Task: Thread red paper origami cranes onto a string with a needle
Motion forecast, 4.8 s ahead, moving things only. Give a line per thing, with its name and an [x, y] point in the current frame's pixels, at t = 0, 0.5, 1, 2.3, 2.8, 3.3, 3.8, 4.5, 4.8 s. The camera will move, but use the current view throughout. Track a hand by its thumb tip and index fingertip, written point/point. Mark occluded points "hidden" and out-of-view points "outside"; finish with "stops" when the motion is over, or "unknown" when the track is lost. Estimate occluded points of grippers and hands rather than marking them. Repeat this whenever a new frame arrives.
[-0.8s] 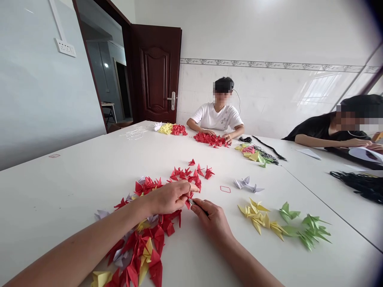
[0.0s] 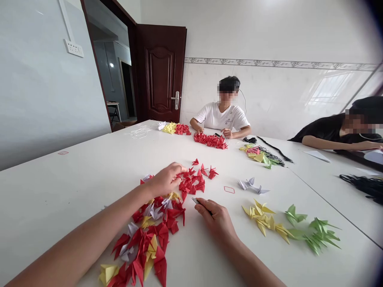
red paper crane: hidden hidden hidden [191, 191] [192, 193] [181, 177] hidden hidden hidden
left hand: [180, 180]/[188, 175] [171, 178]/[179, 179] [161, 168]/[168, 167] [187, 188]/[194, 181] [191, 193]/[197, 185] [181, 181]/[186, 178] [177, 177]/[180, 174] [183, 197]/[188, 199] [183, 196]/[189, 197]

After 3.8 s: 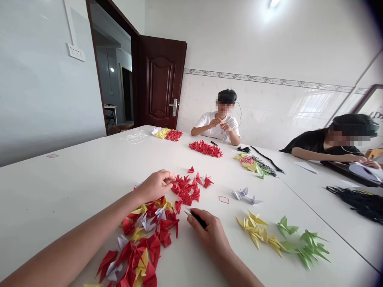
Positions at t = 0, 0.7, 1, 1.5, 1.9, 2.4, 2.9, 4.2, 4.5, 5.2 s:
black thread snips: [197, 218] [196, 217] [197, 216] [197, 215] [196, 218] [196, 219] [196, 219] hidden [289, 233] hidden
red paper crane: hidden hidden hidden hidden hidden hidden [160, 197] [188, 167] [195, 177] [201, 189]
left hand: [172, 185]/[176, 182] [178, 207]/[183, 209] [179, 206]/[184, 206] [186, 217]/[195, 214] unknown

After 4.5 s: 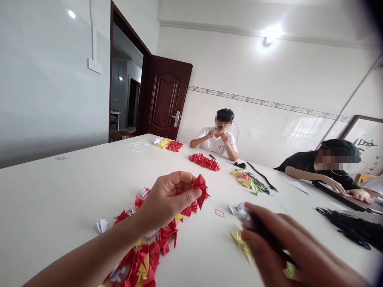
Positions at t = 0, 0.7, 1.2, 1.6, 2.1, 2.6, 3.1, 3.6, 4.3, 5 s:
black thread snips: [263, 231] [344, 216] [304, 220] [249, 218] [263, 220] [230, 219] [234, 210] [238, 207] [234, 209] [214, 211]
red paper crane: [200, 189] [204, 199] [201, 200] [201, 199] [202, 195] [204, 200] [187, 189] hidden hidden hidden
yellow paper crane: hidden hidden hidden hidden hidden hidden [177, 218] [177, 218] [182, 202] [203, 207]
left hand: [201, 193]/[200, 188] [204, 203]/[203, 198] [202, 201]/[200, 192] [202, 197]/[200, 193] [200, 197]/[193, 178] [205, 202]/[202, 183] [185, 192]/[187, 184] [178, 197]/[183, 195] [178, 200]/[181, 205] [196, 204]/[208, 191]
right hand: [248, 232]/[248, 205] [314, 218]/[324, 196] [286, 220]/[287, 195] [238, 220]/[232, 200] [242, 213]/[242, 193] [219, 216]/[213, 206] [227, 205]/[218, 197] [226, 202]/[223, 196] [224, 203]/[219, 198] [211, 211]/[207, 216]

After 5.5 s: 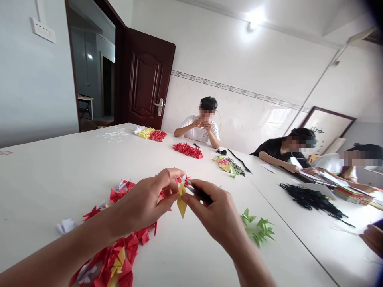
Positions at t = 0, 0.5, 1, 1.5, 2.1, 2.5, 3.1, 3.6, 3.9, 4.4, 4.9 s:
black thread snips: [199, 193] [228, 184] [230, 204] [219, 189] [197, 201] [197, 202] [194, 204] [198, 201] [203, 195] [204, 194] [210, 197]
yellow paper crane: [182, 199] [222, 191] [225, 214] hidden hidden hidden hidden hidden hidden hidden hidden
yellow paper crane: hidden [143, 203] [143, 203] [152, 187] [175, 186] [178, 195] [176, 195] [178, 199] [166, 191] [169, 192] [193, 192]
left hand: [175, 191]/[183, 172] [152, 189]/[159, 186] [137, 199]/[147, 193] [153, 181]/[154, 185] [172, 183]/[177, 170] [176, 189]/[182, 174] [175, 189]/[181, 170] [177, 191]/[184, 173] [166, 181]/[173, 172] [169, 184]/[173, 177] [179, 189]/[182, 178]
right hand: [187, 193]/[186, 187] [224, 187]/[225, 191] [231, 210]/[232, 213] [213, 188]/[214, 191] [190, 200]/[183, 195] [192, 200]/[183, 200] [194, 203]/[188, 208] [190, 205]/[184, 205] [191, 194]/[191, 196] [195, 195]/[191, 193] [200, 200]/[194, 198]

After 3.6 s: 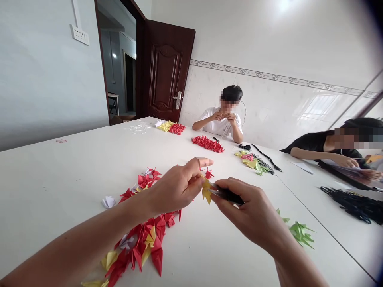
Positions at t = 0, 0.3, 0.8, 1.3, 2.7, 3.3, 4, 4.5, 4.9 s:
black thread snips: [226, 194] [231, 189] [232, 188] [238, 192] [240, 210] [223, 216] [222, 217] [223, 214] [223, 219]
yellow paper crane: [206, 190] [191, 181] [194, 183] [220, 184] hidden hidden hidden hidden hidden
yellow paper crane: hidden hidden hidden hidden [190, 188] [207, 193] [211, 207] [205, 199] [209, 212]
left hand: [205, 182]/[211, 164] [190, 171]/[196, 163] [193, 175]/[197, 169] [205, 181]/[207, 170] [193, 184]/[195, 181] [206, 191]/[208, 179] [210, 204]/[212, 193] [206, 198]/[208, 189] [210, 212]/[211, 200]
right hand: [217, 197]/[210, 197] [218, 187]/[217, 188] [222, 188]/[217, 185] [227, 193]/[220, 191] [237, 208]/[231, 201] [216, 213]/[211, 205] [216, 215]/[211, 214] [218, 214]/[212, 209] [216, 216]/[212, 216]

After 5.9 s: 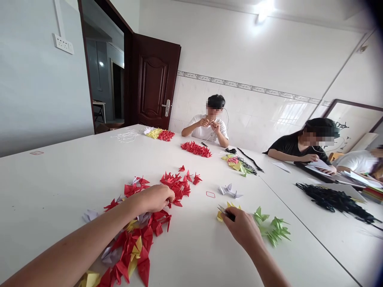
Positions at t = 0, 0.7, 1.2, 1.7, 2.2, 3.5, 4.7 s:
black thread snips: [227, 214] [215, 215] [211, 218] [212, 217] [220, 219] [210, 216] [204, 220]
red paper crane: [168, 203] [198, 222] [197, 223] [198, 219] [202, 210] [177, 182] hidden
left hand: [166, 203]/[172, 206] [192, 220]/[200, 228] [192, 224]/[198, 232] [193, 215]/[205, 211] [200, 213]/[205, 207] [175, 184]/[183, 181] [140, 179]/[147, 177]
right hand: [224, 213]/[225, 221] [202, 211]/[200, 223] [200, 218]/[195, 222] [198, 218]/[199, 229] [205, 214]/[201, 217] [204, 215]/[199, 223] [196, 219]/[197, 230]

